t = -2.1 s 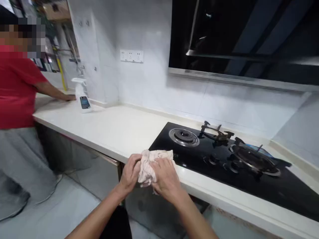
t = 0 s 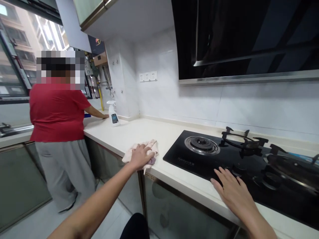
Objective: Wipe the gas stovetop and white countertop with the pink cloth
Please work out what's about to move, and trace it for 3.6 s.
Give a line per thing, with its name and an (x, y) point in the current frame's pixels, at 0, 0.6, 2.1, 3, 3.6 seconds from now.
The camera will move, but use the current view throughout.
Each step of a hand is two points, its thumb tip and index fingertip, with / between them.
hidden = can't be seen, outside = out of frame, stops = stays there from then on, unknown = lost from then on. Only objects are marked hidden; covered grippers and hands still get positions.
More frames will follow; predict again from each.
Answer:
pink cloth: (143, 155) (189, 187) (150, 173) (236, 216) (156, 176)
left hand: (152, 154)/(151, 152) (209, 214)/(210, 185) (157, 171)/(155, 161) (258, 238)/(270, 222) (165, 183)/(164, 164)
right hand: (213, 182)/(215, 172) (218, 185)/(218, 173) (219, 184)/(211, 175) (258, 194)/(249, 190) (252, 200)/(248, 191)

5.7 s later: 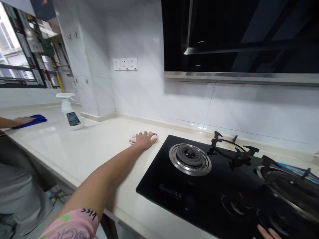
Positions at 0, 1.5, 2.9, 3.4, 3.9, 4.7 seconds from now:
pink cloth: (145, 139) (160, 149) (200, 144) (176, 137) (161, 146) (205, 175)
left hand: (157, 138)/(152, 135) (172, 153)/(171, 148) (210, 147)/(210, 145) (186, 139)/(184, 136) (172, 149)/(172, 143) (222, 193)/(218, 180)

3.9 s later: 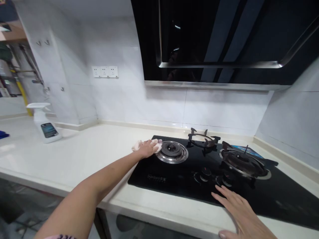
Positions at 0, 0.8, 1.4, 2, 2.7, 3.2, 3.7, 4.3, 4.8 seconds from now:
pink cloth: (148, 146) (184, 162) (183, 142) (167, 138) (151, 153) (180, 162) (203, 152) (197, 159) (182, 166)
left hand: (158, 147)/(158, 142) (195, 173)/(194, 165) (193, 145)/(191, 142) (174, 137)/(172, 135) (161, 154)/(160, 149) (192, 169)/(191, 161) (220, 158)/(215, 153) (209, 164)/(206, 163) (190, 168)/(189, 166)
right hand: (219, 232)/(211, 197) (217, 233)/(211, 196) outside/(210, 196) (221, 236)/(212, 197) (218, 231)/(211, 195) (218, 231)/(211, 195) (218, 235)/(210, 194) (217, 231)/(211, 194) (217, 227)/(212, 193)

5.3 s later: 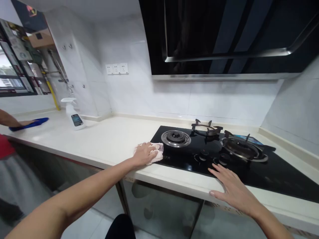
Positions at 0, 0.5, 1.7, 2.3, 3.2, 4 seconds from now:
pink cloth: (150, 153) (191, 165) (236, 177) (229, 173) (259, 180) (210, 148)
left hand: (156, 151)/(156, 150) (205, 172)/(202, 167) (177, 157)/(177, 154) stops
right hand: (210, 191)/(208, 170) (212, 181)/(211, 173) (215, 169)/(211, 166) (197, 153)/(199, 147) (235, 163)/(234, 161) (201, 149)/(201, 148)

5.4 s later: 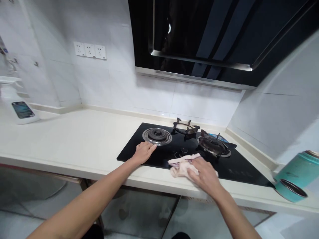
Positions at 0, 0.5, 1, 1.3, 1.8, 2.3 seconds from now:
pink cloth: (188, 167) (219, 159) (216, 158) (240, 172) (201, 173) (150, 168)
left hand: (155, 145)/(155, 151) (158, 149)/(156, 151) (157, 150)/(156, 150) (159, 151)/(156, 150) (159, 151)/(157, 150) (154, 149)/(156, 147)
right hand: (189, 169)/(189, 168) (209, 154)/(211, 153) (207, 151)/(208, 151) (231, 163)/(234, 165) (193, 169)/(197, 169) (145, 171)/(146, 158)

